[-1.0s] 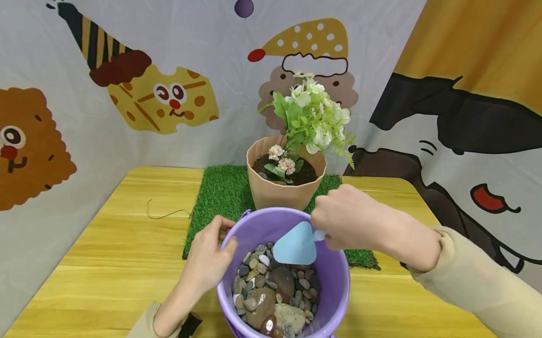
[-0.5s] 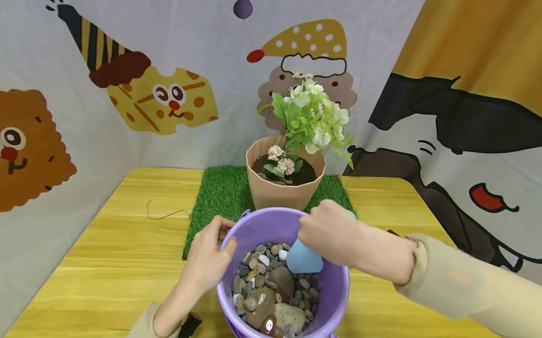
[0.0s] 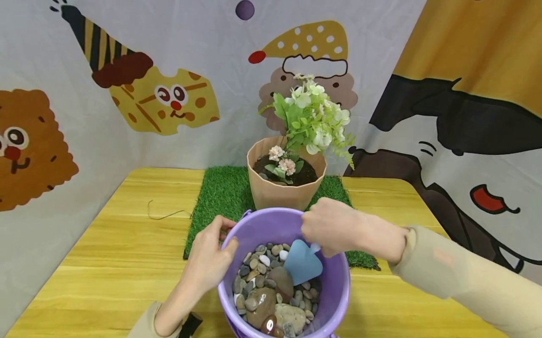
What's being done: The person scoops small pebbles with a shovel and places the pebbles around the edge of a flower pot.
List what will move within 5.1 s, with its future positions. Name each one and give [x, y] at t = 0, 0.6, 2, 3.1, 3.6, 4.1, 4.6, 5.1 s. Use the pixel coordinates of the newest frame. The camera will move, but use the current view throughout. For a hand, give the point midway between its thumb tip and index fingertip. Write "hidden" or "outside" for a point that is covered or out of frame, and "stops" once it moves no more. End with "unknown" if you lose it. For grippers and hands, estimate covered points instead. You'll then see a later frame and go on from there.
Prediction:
light blue toy shovel: [305, 259] [297, 264] [283, 261] [302, 227] [314, 205] [312, 186] [301, 172] [292, 170]
large reddish-grey stone: [282, 284] [279, 282] [267, 275] [280, 235] [292, 209] [291, 185] [281, 169] [273, 166]
right hand: [327, 243] [316, 248] [305, 244] [325, 217] [340, 200] [336, 183] [318, 174] [305, 174]

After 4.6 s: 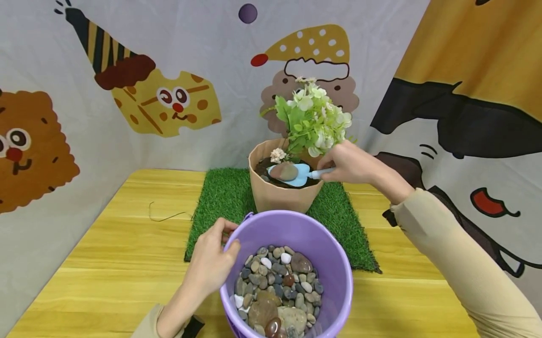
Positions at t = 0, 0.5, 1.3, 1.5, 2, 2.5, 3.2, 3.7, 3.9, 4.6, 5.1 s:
light blue toy shovel: [303, 175] [294, 173] [282, 173] [280, 173] [275, 174] [276, 173] [283, 177] [298, 174] [304, 179] [305, 254] [302, 279]
large reddish-grey stone: [284, 172] [275, 169] [269, 169] stops
right hand: [320, 176] [307, 176] [298, 173] [296, 172] [293, 167] [293, 168] [300, 172] [320, 173] [324, 182] [334, 242] [326, 261]

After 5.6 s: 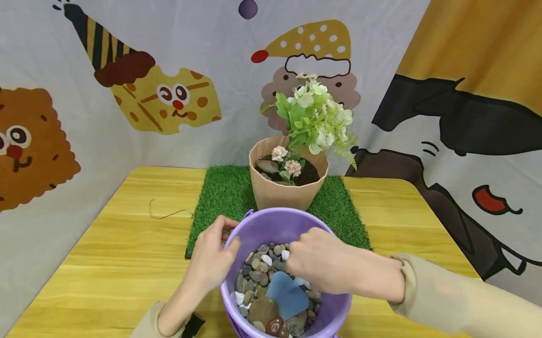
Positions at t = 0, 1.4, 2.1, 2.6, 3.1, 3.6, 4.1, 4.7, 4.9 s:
light blue toy shovel: [290, 292] [282, 286] [284, 274] [297, 257] [315, 232] [326, 199] [329, 176] [328, 168] [326, 166]
large flat brown stone: [263, 309] [264, 313] [265, 296] [275, 276] [290, 243] [302, 201] [306, 175] [307, 169] [304, 169]
right hand: [310, 273] [303, 272] [311, 258] [326, 245] [341, 225] [352, 197] [353, 177] [351, 168] [348, 165]

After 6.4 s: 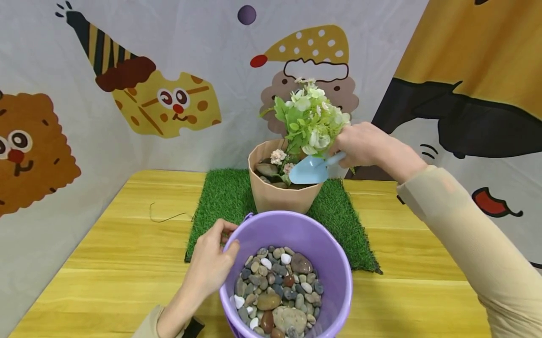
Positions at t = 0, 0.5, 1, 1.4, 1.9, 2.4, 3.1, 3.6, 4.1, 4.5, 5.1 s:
light blue toy shovel: [317, 169] [315, 170] [311, 191] [304, 224] [304, 262] [293, 276] [283, 279] [280, 283] [276, 279] [289, 256] [300, 230]
oval yellow-brown stone: [268, 300] [268, 300] [268, 300] [268, 300] [268, 300] [268, 300] [262, 298] [257, 311] [253, 297] [264, 267] [273, 236]
right hand: [339, 163] [341, 168] [342, 186] [336, 215] [329, 248] [312, 262] [307, 264] [304, 267] [301, 264] [314, 245] [325, 222]

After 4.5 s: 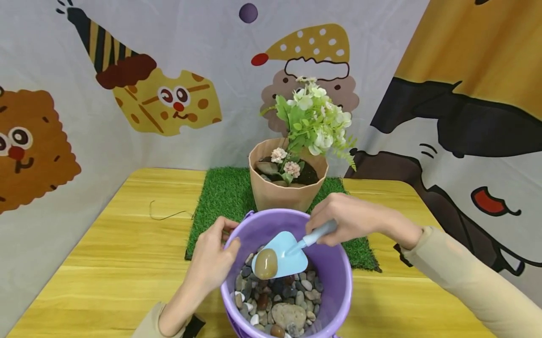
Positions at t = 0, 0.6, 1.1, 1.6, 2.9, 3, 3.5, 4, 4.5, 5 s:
light blue toy shovel: [290, 253] [301, 227] [306, 212] [319, 196] [337, 174] [337, 173] [339, 173] [341, 173] [335, 180] [321, 206]
oval yellow-brown stone: [266, 264] [275, 234] [281, 214] [294, 194] [314, 174] [314, 173] [313, 174] hidden hidden hidden
right hand: [314, 242] [325, 220] [331, 207] [344, 193] [360, 173] [360, 173] [362, 170] [364, 171] [362, 179] [351, 201]

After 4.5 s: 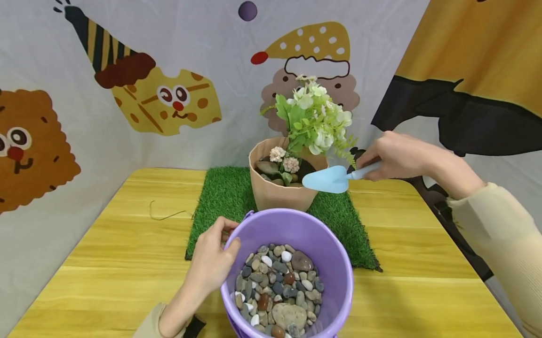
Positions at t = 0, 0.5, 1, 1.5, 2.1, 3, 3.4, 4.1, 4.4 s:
light blue toy shovel: [335, 179] [322, 206] [311, 236] [299, 254] [291, 267] [286, 274] [278, 280] [278, 282] [282, 279]
scoopful of small mixed pebbles: hidden hidden hidden hidden [268, 278] [259, 288] [258, 291] [260, 299] [259, 293]
right hand: [363, 178] [352, 201] [340, 227] [326, 244] [317, 259] [311, 261] [304, 270] [306, 269] [307, 265]

